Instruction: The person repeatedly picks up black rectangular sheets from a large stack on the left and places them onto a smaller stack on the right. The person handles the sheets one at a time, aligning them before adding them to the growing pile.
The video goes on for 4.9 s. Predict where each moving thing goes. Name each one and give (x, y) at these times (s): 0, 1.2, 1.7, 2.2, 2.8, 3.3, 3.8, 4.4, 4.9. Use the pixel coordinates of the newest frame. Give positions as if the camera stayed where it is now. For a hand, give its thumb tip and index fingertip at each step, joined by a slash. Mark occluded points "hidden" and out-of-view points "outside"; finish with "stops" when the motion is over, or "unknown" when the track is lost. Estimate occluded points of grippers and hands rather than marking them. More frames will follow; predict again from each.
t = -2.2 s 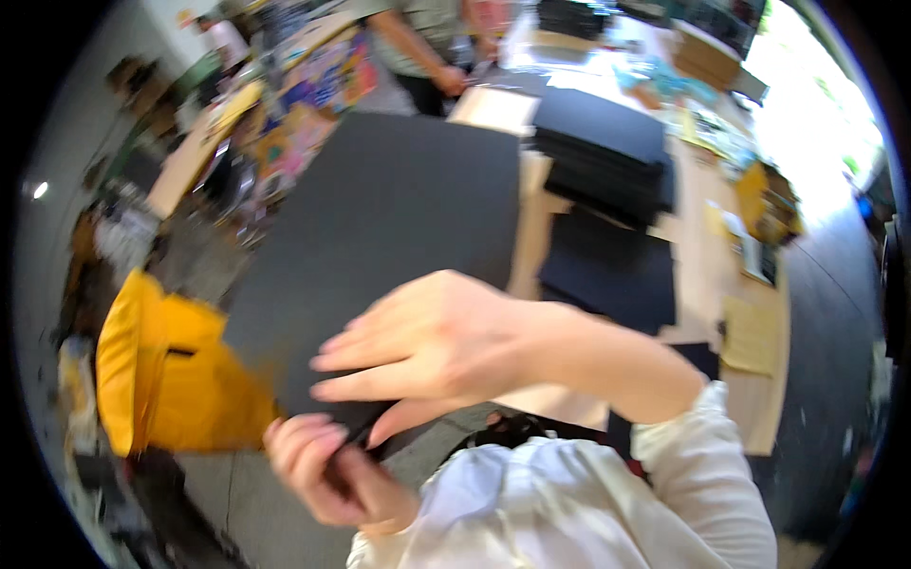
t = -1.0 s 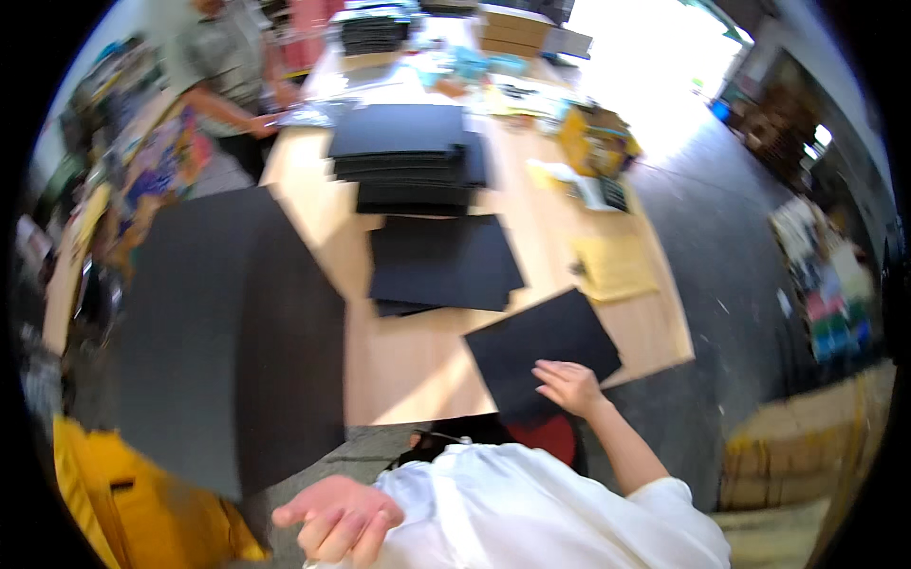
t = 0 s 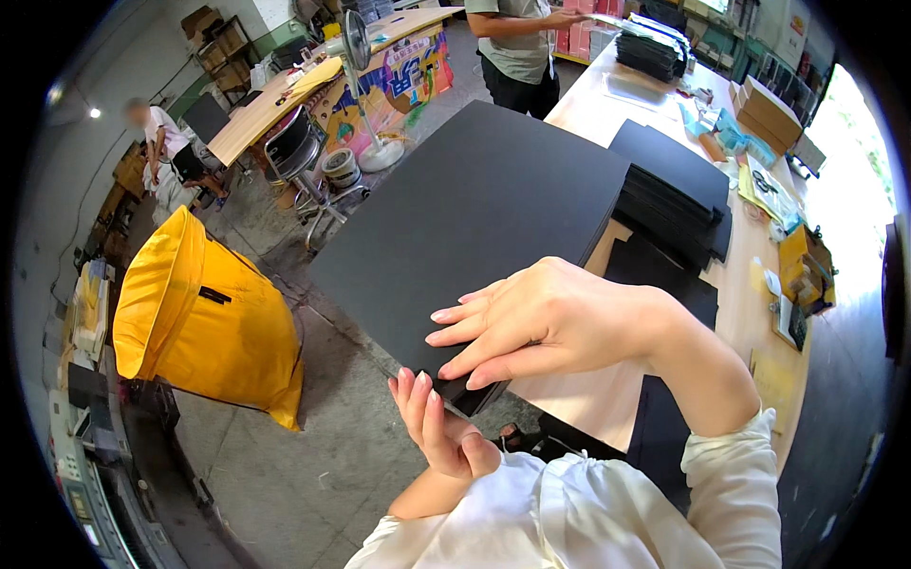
black rectangular sheet: (467, 235) (472, 233) (472, 235) (471, 234) (473, 232) (471, 232) (477, 233) (769, 292) (686, 432)
left hand: (466, 438)/(429, 392) (467, 442)/(423, 397) (471, 422)/(425, 396) (437, 392)/(421, 383) (436, 391)/(425, 383) (448, 400)/(427, 384) (439, 398)/(420, 382) (597, 442)/(594, 442) (637, 442)/(659, 427)
right hand: (484, 385)/(462, 369) (481, 379)/(470, 368) (482, 376)/(475, 369) (478, 376)/(465, 363) (498, 378)/(464, 353) (501, 378)/(458, 352) (491, 368)/(452, 341) (776, 411)/(797, 383) (644, 485)/(657, 465)

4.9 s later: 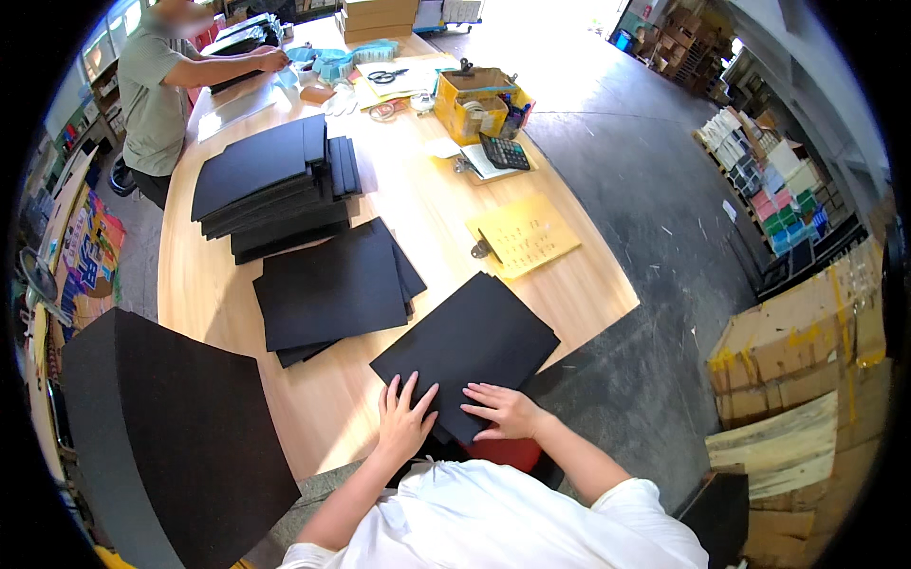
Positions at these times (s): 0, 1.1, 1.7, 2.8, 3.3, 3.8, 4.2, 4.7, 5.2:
black rectangular sheet: (470, 353) (456, 366) (434, 383) (376, 328) (328, 296) (326, 292) (315, 275) stops
black rectangular sheet: (102, 434) (102, 434) (102, 434) (102, 434) (102, 434) (102, 434) (102, 434) (120, 472) (110, 471)
left hand: (431, 411)/(432, 384) (415, 417)/(407, 389) (371, 407)/(349, 392) (342, 372)/(321, 366) (291, 322)/(261, 321) (300, 332)/(259, 312) (294, 543)/(293, 552) outside outside
right hand: (482, 428)/(471, 406) (498, 336)/(505, 328) (501, 375)/(510, 354) (440, 327)/(450, 296) (376, 281)/(391, 249) (375, 282)/(380, 239) (183, 457)/(153, 453) outside/(177, 567) outside/(165, 566)

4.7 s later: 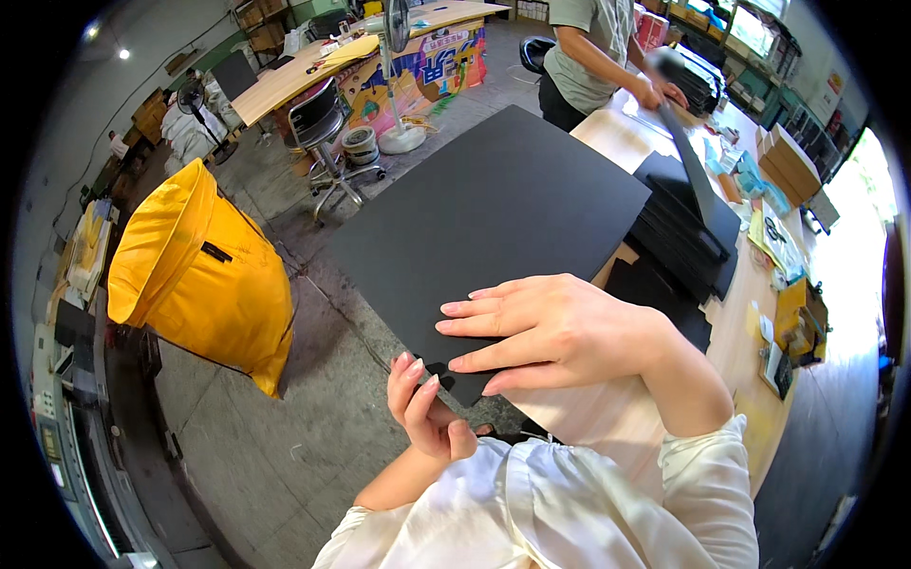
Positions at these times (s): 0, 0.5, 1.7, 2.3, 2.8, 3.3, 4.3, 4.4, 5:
black rectangular sheet: (484, 235) (487, 220) (487, 209) (489, 207) (491, 205) (499, 207) (714, 475) (700, 477) (717, 483)
left hand: (456, 426)/(426, 378) (457, 427)/(410, 357) (467, 432)/(411, 362) unknown
right hand: (495, 387)/(468, 361) (481, 352)/(468, 350) (485, 369)/(460, 351) unknown

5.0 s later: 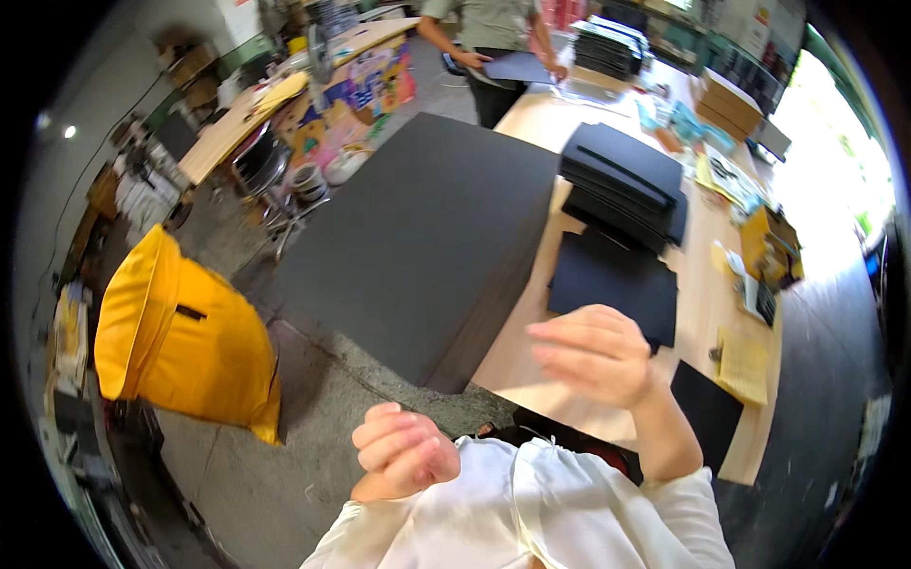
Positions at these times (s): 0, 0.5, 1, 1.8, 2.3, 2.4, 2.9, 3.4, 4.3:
left hand: (435, 453)/(433, 445) (400, 402)/(376, 359) (413, 403)/(378, 348) (412, 406)/(378, 350) (415, 406)/(378, 358) (415, 406)/(378, 358) (419, 410)/(375, 361) (430, 411)/(373, 367) unknown
right hand: (547, 366)/(542, 351) (433, 372)/(407, 350) (420, 352)/(407, 342) (430, 359)/(406, 341) (422, 357)/(411, 344) (421, 356)/(411, 344) (418, 349)/(410, 345) (417, 343)/(411, 345) (416, 342)/(412, 342)

